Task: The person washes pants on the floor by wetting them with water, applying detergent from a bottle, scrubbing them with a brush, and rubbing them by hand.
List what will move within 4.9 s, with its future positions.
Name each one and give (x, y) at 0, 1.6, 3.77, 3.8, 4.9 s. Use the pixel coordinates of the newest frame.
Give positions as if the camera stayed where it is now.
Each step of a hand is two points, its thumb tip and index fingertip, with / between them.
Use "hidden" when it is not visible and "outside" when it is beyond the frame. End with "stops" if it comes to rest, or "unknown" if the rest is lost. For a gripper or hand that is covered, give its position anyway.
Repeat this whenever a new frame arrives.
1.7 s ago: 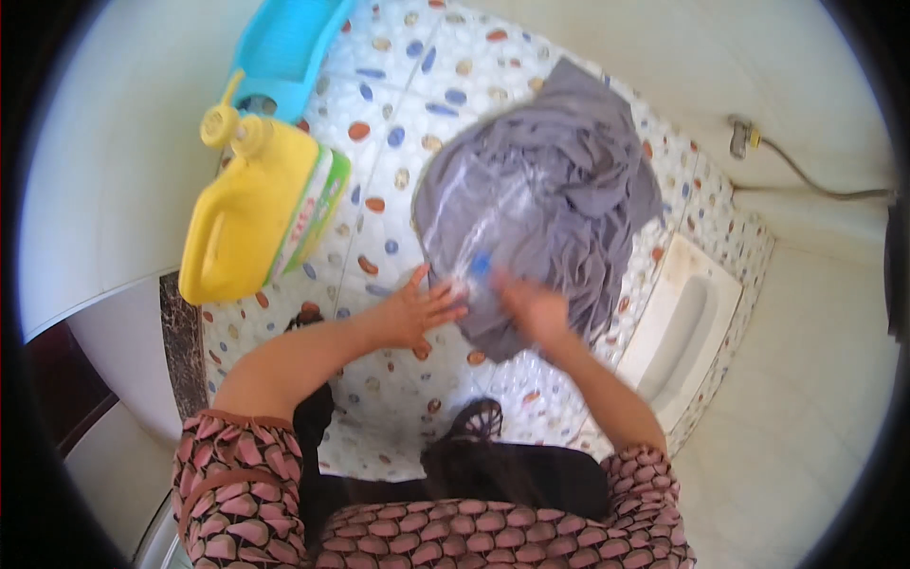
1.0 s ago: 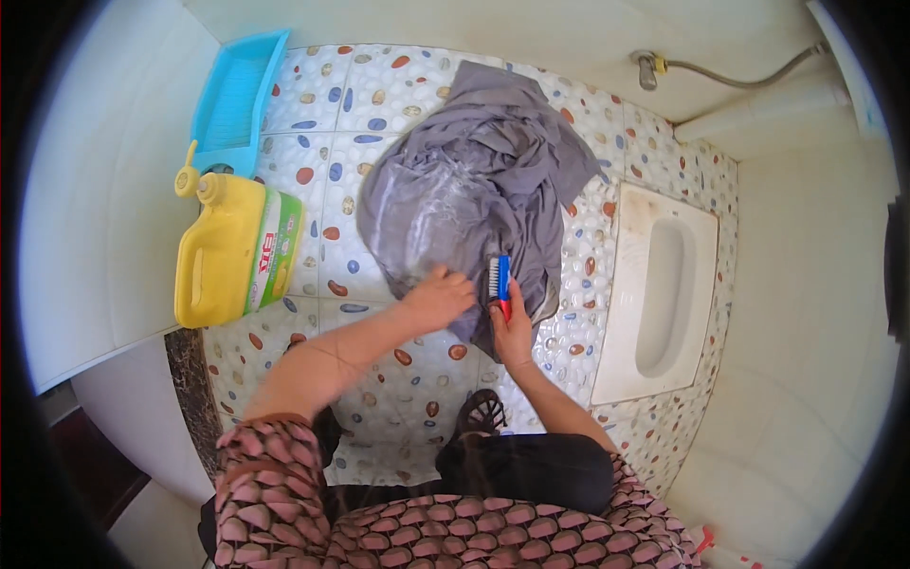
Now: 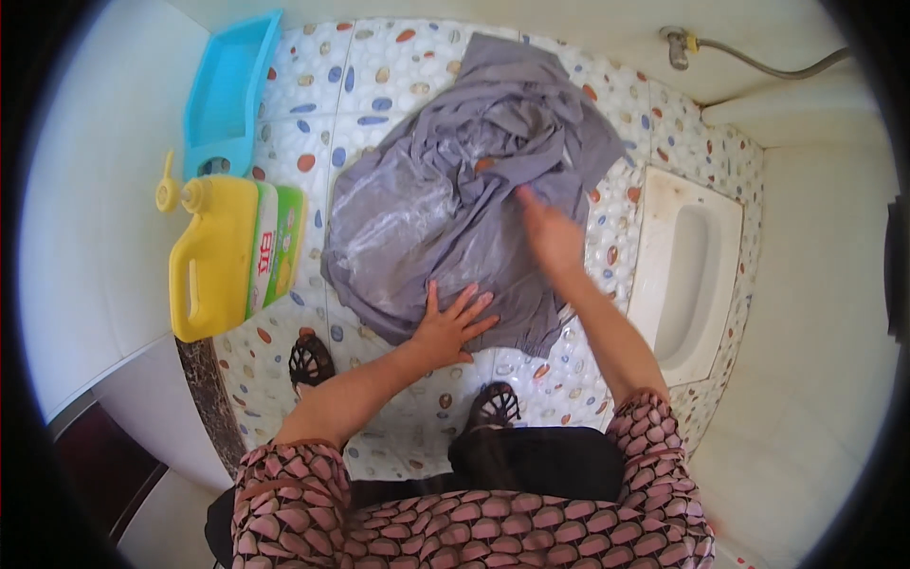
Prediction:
gray pants: (466, 206) (464, 205) (497, 243) (484, 241) (473, 245)
blue and red scrub brush: (523, 195) (474, 198) (659, 110) (640, 109) (594, 204)
left hand: (470, 364)/(494, 320) (471, 363)/(491, 317) (499, 268)/(501, 246) (482, 258)/(479, 234) (455, 272)/(461, 247)
right hand: (515, 240)/(501, 218) (493, 227)/(479, 200) (655, 148)/(668, 127) (634, 147)/(647, 126) (584, 230)/(587, 217)

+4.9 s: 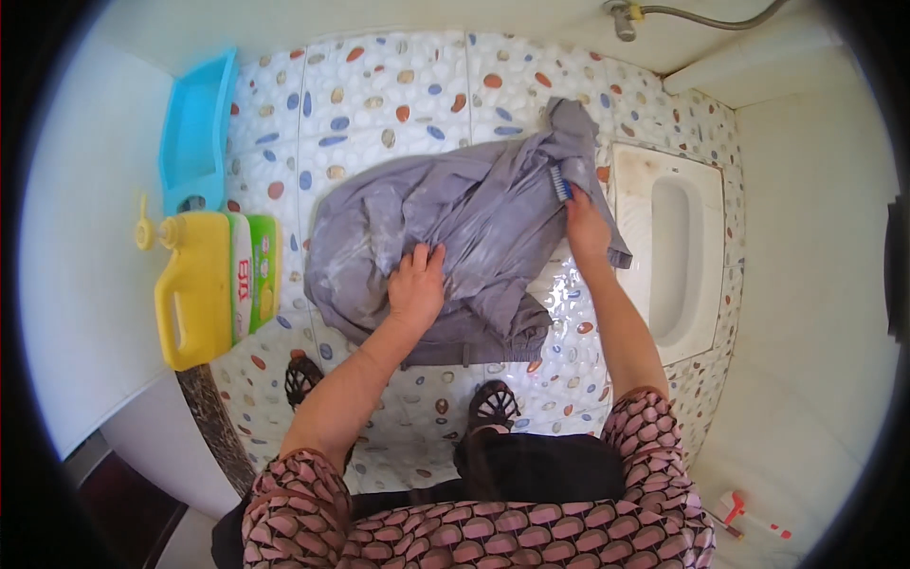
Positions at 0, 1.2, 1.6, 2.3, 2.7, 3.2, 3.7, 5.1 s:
gray pants: (448, 249) (420, 263) (429, 256) (422, 257) (430, 251) (426, 256) (423, 261) (433, 255)
blue and red scrub brush: (564, 191) (623, 272) (624, 144) (472, 248) (507, 202) (524, 163) (474, 269) (532, 177)
left hand: (434, 277)/(436, 252) (488, 341)/(490, 321) (441, 283)/(472, 288) (441, 337)/(446, 319) (445, 339)/(450, 322) (432, 389)/(450, 382) (426, 415)/(423, 397) (436, 405)/(435, 388)
right hand: (557, 218)/(559, 205) (609, 284)/(622, 266) (587, 165)/(589, 137) (501, 255)/(487, 232) (519, 235)/(508, 206) (523, 189)/(523, 162) (502, 279)/(499, 260) (521, 199)/(527, 173)

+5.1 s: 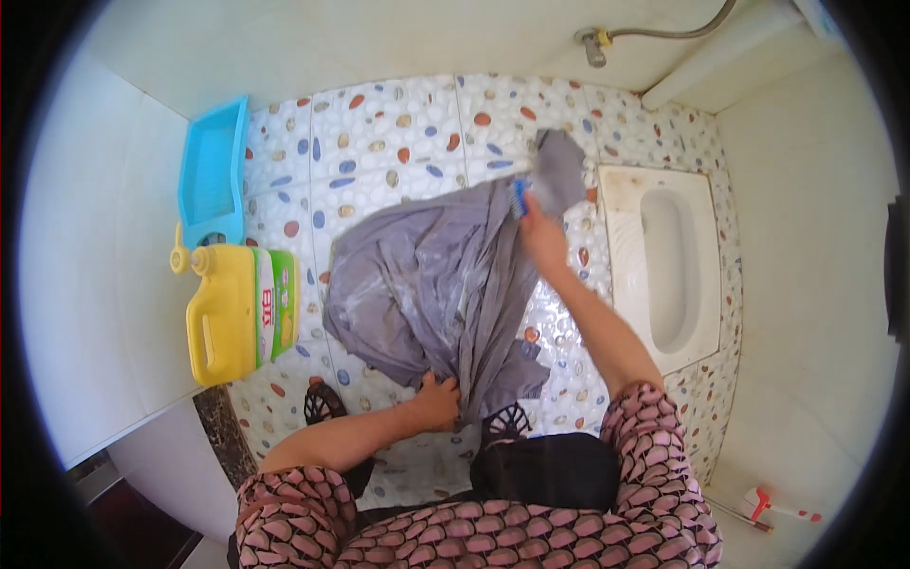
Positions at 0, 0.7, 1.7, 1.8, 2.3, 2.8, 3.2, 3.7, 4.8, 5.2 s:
gray pants: (441, 284) (444, 295) (433, 301) (436, 303) (453, 291) (442, 292) (472, 293) (433, 292) (430, 306) (431, 306)
blue and red scrub brush: (523, 203) (416, 259) stops
left hand: (451, 425)/(450, 410) (494, 379)/(481, 350) (550, 315)/(533, 317) (553, 294)/(530, 298) (591, 326)/(576, 331) (533, 330)/(526, 291) (505, 213)/(474, 214) (530, 279)/(511, 284) (486, 293)/(481, 263) (477, 263)/(470, 223)
right hand: (518, 226)/(522, 201) (513, 276)/(518, 263) (548, 291)/(531, 299) (553, 284)/(533, 293) (588, 288)/(577, 307) (571, 272)/(542, 259) (512, 319)/(490, 285) (535, 290)/(509, 288) (500, 313)/(501, 292) (540, 277)/(518, 267)

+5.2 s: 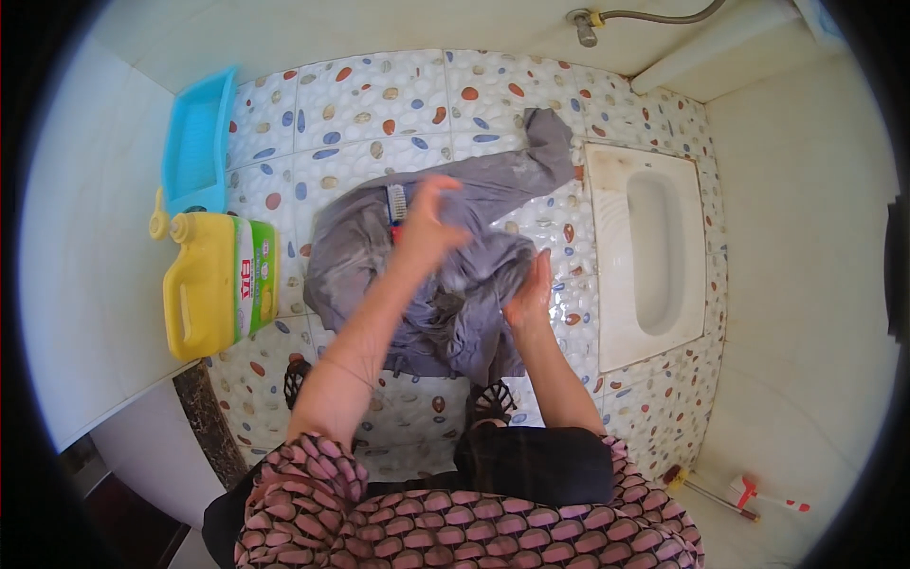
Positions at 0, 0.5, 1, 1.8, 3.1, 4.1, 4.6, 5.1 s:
left hand: (468, 234)/(462, 193) (547, 302)/(532, 300) (528, 296)/(512, 281) (487, 306)/(484, 278) (547, 300)/(533, 302) (485, 275)/(477, 267) (562, 346)/(569, 328) (564, 301)/(545, 303)
right hand: (531, 253)/(509, 242) (529, 263)/(509, 263) (520, 279)/(498, 278) (566, 280)/(547, 250) (541, 258)/(515, 262) (490, 324)/(488, 293) (553, 262)/(537, 236) (543, 265)/(522, 264)

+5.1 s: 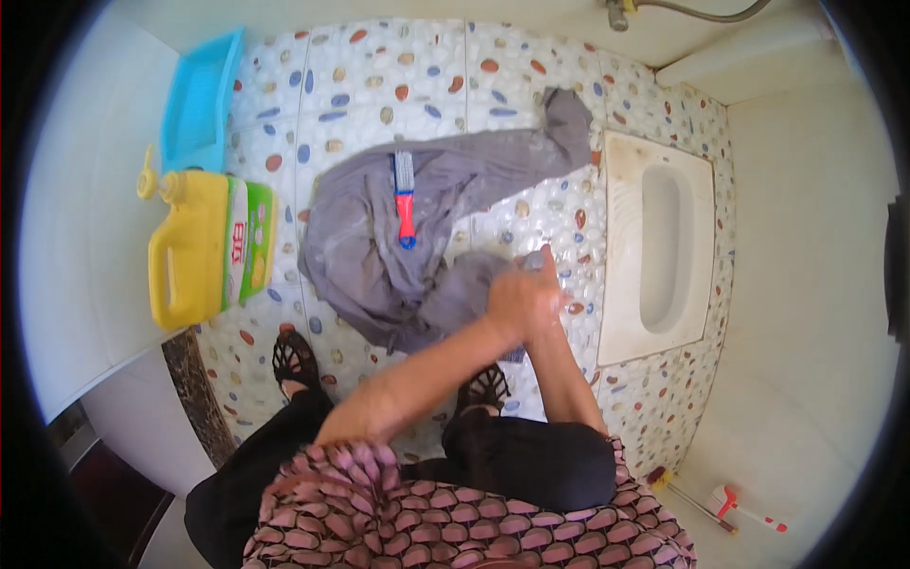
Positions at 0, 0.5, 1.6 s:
left hand: (560, 288)/(540, 289) (511, 215)/(494, 227) (534, 286)/(516, 286)
right hand: (539, 248)/(518, 246) (516, 253)/(490, 244) (536, 248)/(500, 241)

